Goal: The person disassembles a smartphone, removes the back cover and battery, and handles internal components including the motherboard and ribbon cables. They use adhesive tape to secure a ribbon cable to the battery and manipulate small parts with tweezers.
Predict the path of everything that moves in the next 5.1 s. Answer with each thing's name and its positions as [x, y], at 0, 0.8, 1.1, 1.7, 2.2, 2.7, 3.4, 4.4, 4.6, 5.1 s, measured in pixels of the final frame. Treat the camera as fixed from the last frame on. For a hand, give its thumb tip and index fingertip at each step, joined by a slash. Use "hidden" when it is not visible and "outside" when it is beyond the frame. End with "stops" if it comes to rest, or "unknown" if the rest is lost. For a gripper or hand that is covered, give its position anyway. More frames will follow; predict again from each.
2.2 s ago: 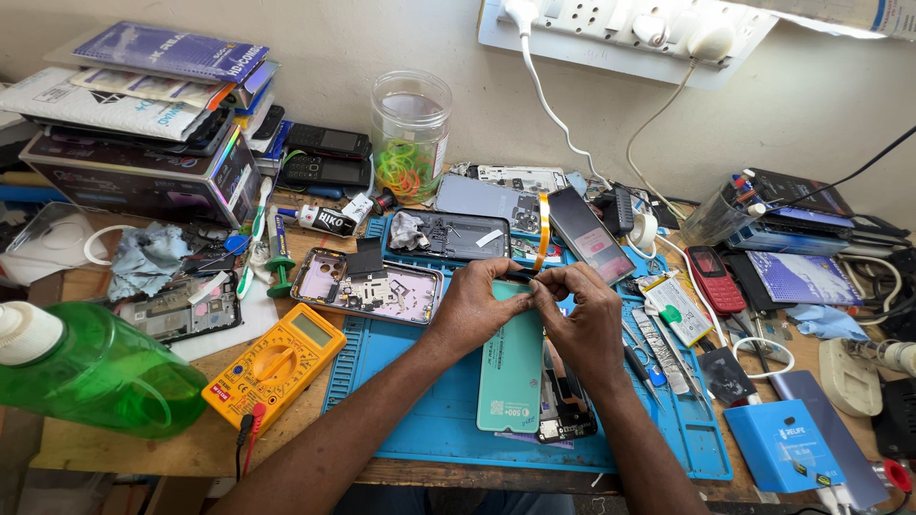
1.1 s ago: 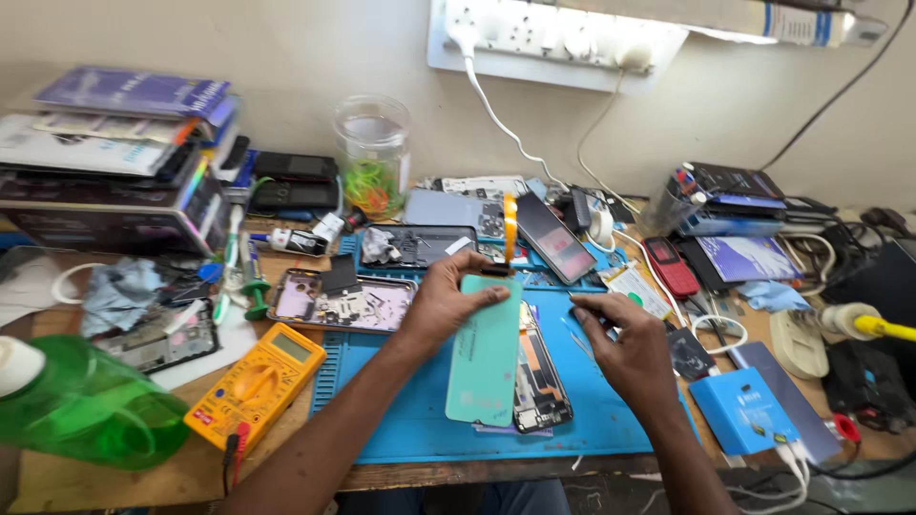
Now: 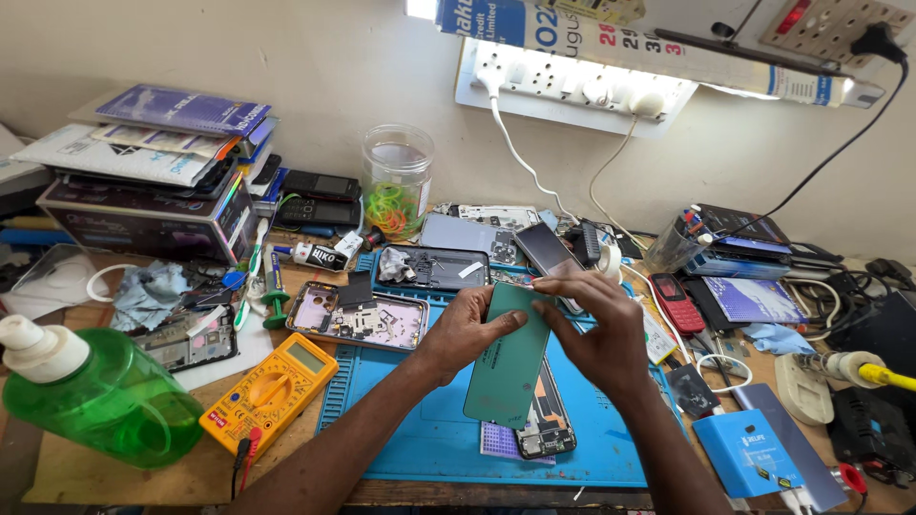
green-backed phone display with orange ribbon cable: [508, 355] [506, 356] [507, 356] [506, 359] [507, 360] [508, 353] [498, 353] [497, 355] [496, 346] [489, 344]
left hand: [526, 316]/[527, 317] [529, 321]/[528, 322] [529, 323]/[525, 325] [528, 324]/[526, 326] [524, 321]/[534, 319] [520, 303]/[533, 309] [508, 299]/[512, 310] [498, 281]/[507, 298] [493, 274]/[498, 297] [488, 270]/[501, 290]
right hand: [538, 303]/[540, 283] [535, 329]/[532, 312] [537, 330]/[532, 314] [537, 333]/[533, 316] [536, 343]/[535, 319] [523, 423]/[524, 338] [531, 315]/[529, 297] [515, 312]/[516, 289] [508, 327]/[514, 294] [496, 360]/[499, 321]

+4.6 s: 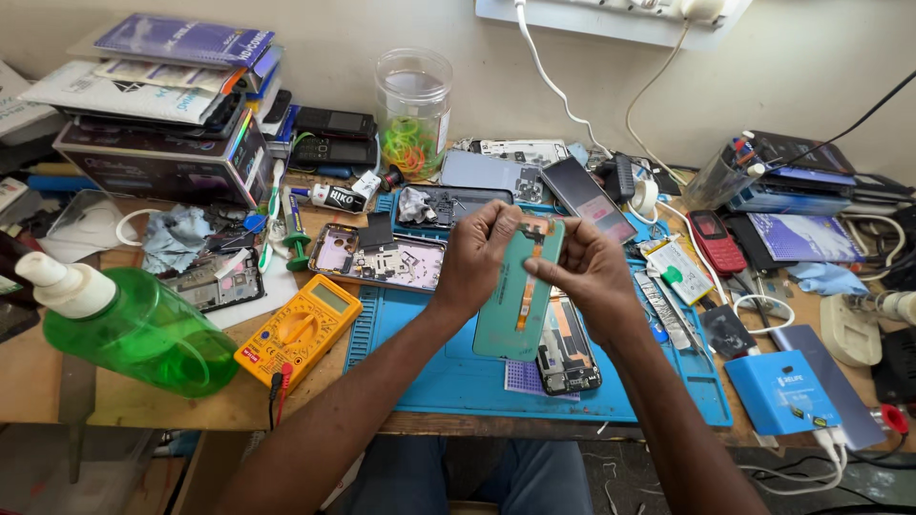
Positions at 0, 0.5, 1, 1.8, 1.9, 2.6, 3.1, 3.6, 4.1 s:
green-backed phone display with orange ribbon cable: [518, 288] [512, 287] [515, 292] [535, 281] [535, 284] [539, 290] [460, 222] [499, 311] [526, 330]
bare smartphone chassis: [564, 340] [564, 340] [564, 340] [564, 340] [564, 340] [564, 340] [564, 340] [646, 358] [669, 378]
left hand: [515, 212]/[520, 237] [509, 208]/[523, 229] [528, 224]/[525, 238] [519, 213]/[534, 231] [522, 216]/[540, 228] [541, 243]/[547, 239] [416, 156]/[434, 162] [535, 232]/[536, 241] [580, 323]/[562, 316]
right hand: [530, 267]/[536, 234] [517, 302]/[521, 262] [542, 246]/[547, 224] [546, 295]/[575, 255] [549, 290]/[579, 253] [557, 277]/[561, 259] [546, 366]/[585, 300] [615, 378]/[657, 318] [629, 400]/[666, 346]

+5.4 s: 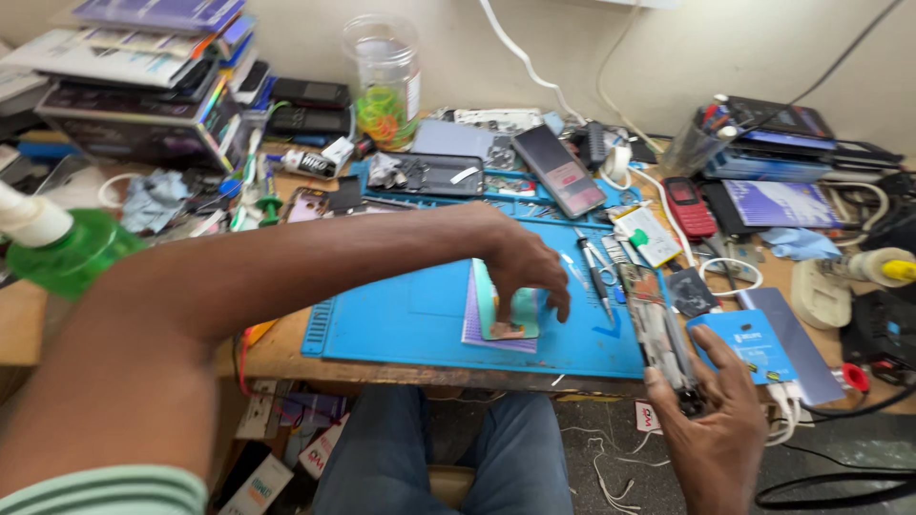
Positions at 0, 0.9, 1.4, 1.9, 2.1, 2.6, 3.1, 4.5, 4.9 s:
green-backed phone display with orange ribbon cable: [504, 299] [476, 276] [472, 279] stops
bare smartphone chassis: [661, 340] [525, 256] stops
flat purple screen protector packet: [477, 309] [535, 292] [513, 304] [486, 320] [474, 327] stops
red tape roll: hidden hidden hidden hidden hidden [540, 126] [508, 153] [506, 188] [506, 188]
silver tape roll: hidden hidden hidden hidden hidden [530, 136] [469, 166] [472, 192] [471, 176]
left hand: [493, 331]/[557, 323] [482, 294]/[518, 261] unknown
right hand: [653, 375]/[703, 332] [731, 254]/[772, 202] outside outside outside [573, 150]/[565, 125] [533, 164]/[528, 157] [494, 182]/[490, 156] [491, 187]/[492, 163]

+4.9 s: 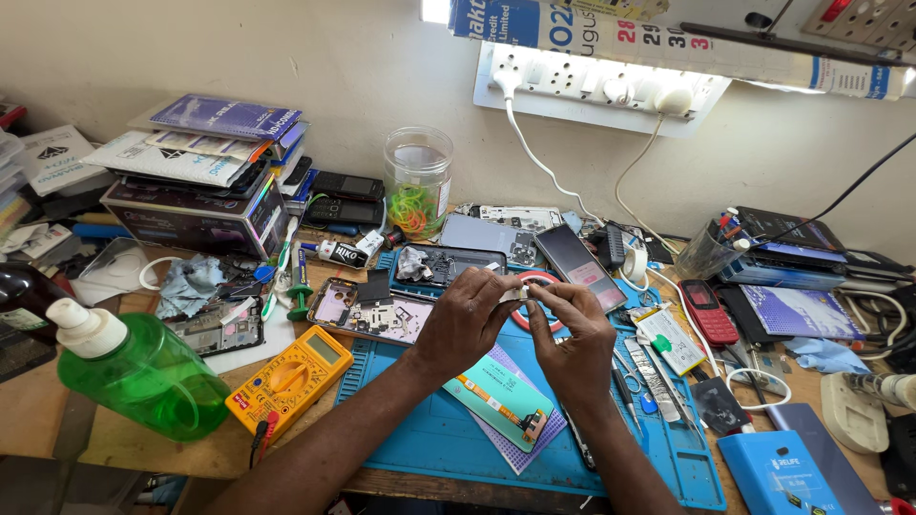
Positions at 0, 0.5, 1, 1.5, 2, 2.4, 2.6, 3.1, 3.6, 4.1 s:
silver tape roll: [512, 296] [519, 296] [520, 298] [518, 301] [523, 293] [521, 276] [513, 273] [516, 268] [519, 280] [525, 299]
left hand: [522, 305]/[520, 281] [525, 307]/[520, 287] [525, 310]/[518, 291] [520, 309]/[517, 288] [510, 297]/[508, 277] [499, 288]/[500, 275] [495, 291]/[496, 260] [493, 275]/[499, 264] [492, 277]/[499, 259] [492, 279]/[510, 267]
right hand: [529, 306]/[532, 285] [530, 302]/[528, 295] [536, 298]/[528, 300] [543, 293]/[532, 299] [580, 281]/[568, 289] [554, 292]/[563, 272] [545, 295]/[552, 274] [542, 302]/[547, 277] [535, 298]/[537, 279] [551, 293]/[545, 281]

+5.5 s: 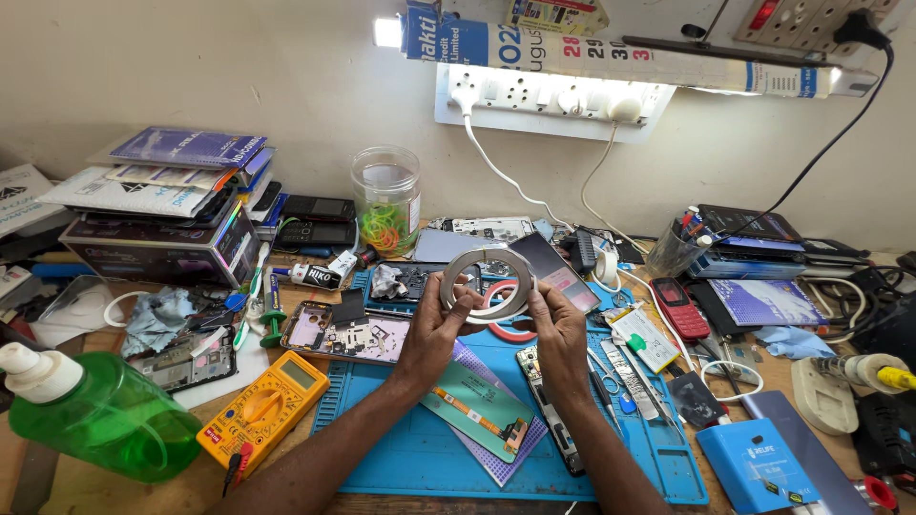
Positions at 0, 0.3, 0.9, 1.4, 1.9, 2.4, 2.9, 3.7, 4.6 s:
silver tape roll: [485, 285] [485, 283] [465, 301] [470, 292] [485, 280] [489, 275] [489, 277] [488, 316] [493, 316]
left hand: [468, 298]/[469, 285] [468, 302]/[469, 285] [446, 272]/[452, 268] [449, 275]/[456, 275] [442, 273]/[445, 263] [443, 272]/[444, 270] [442, 275]/[441, 265] [490, 316]/[488, 292] [481, 307]/[478, 294]
right hand: [531, 292]/[518, 280] [524, 295]/[521, 280] [500, 314]/[499, 295] [501, 317]/[498, 302] [508, 307]/[504, 299] [511, 306]/[509, 295] [512, 306]/[510, 295] [496, 320]/[501, 290] [512, 311]/[528, 289]

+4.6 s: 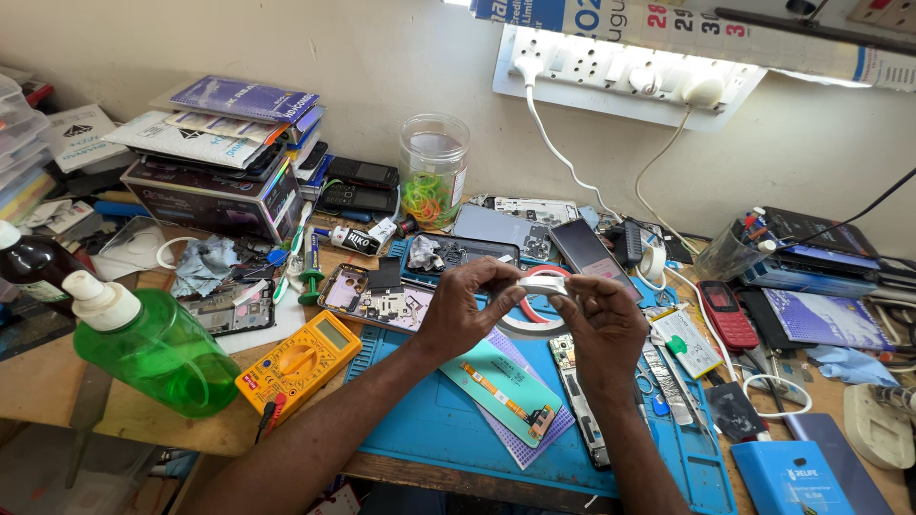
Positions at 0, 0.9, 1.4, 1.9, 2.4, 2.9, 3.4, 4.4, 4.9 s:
silver tape roll: [535, 303] [565, 288] [538, 285] [536, 285] [518, 295] [540, 311] [521, 328] [521, 308] [521, 310]
left hand: [525, 293]/[523, 279] [526, 305]/[529, 289] [509, 275]/[517, 260] [512, 287]/[518, 268] [524, 297]/[516, 288] [555, 334]/[549, 282] [543, 305]/[555, 305] [520, 304]/[536, 281] [522, 307]/[539, 282]
right hand: [555, 301]/[574, 280] [604, 277]/[620, 265] [561, 292]/[562, 274] [578, 287]/[575, 277] [578, 291]/[582, 280] [575, 294]/[582, 280] [637, 277]/[647, 266] [661, 375]/[650, 352] [649, 371]/[626, 328]

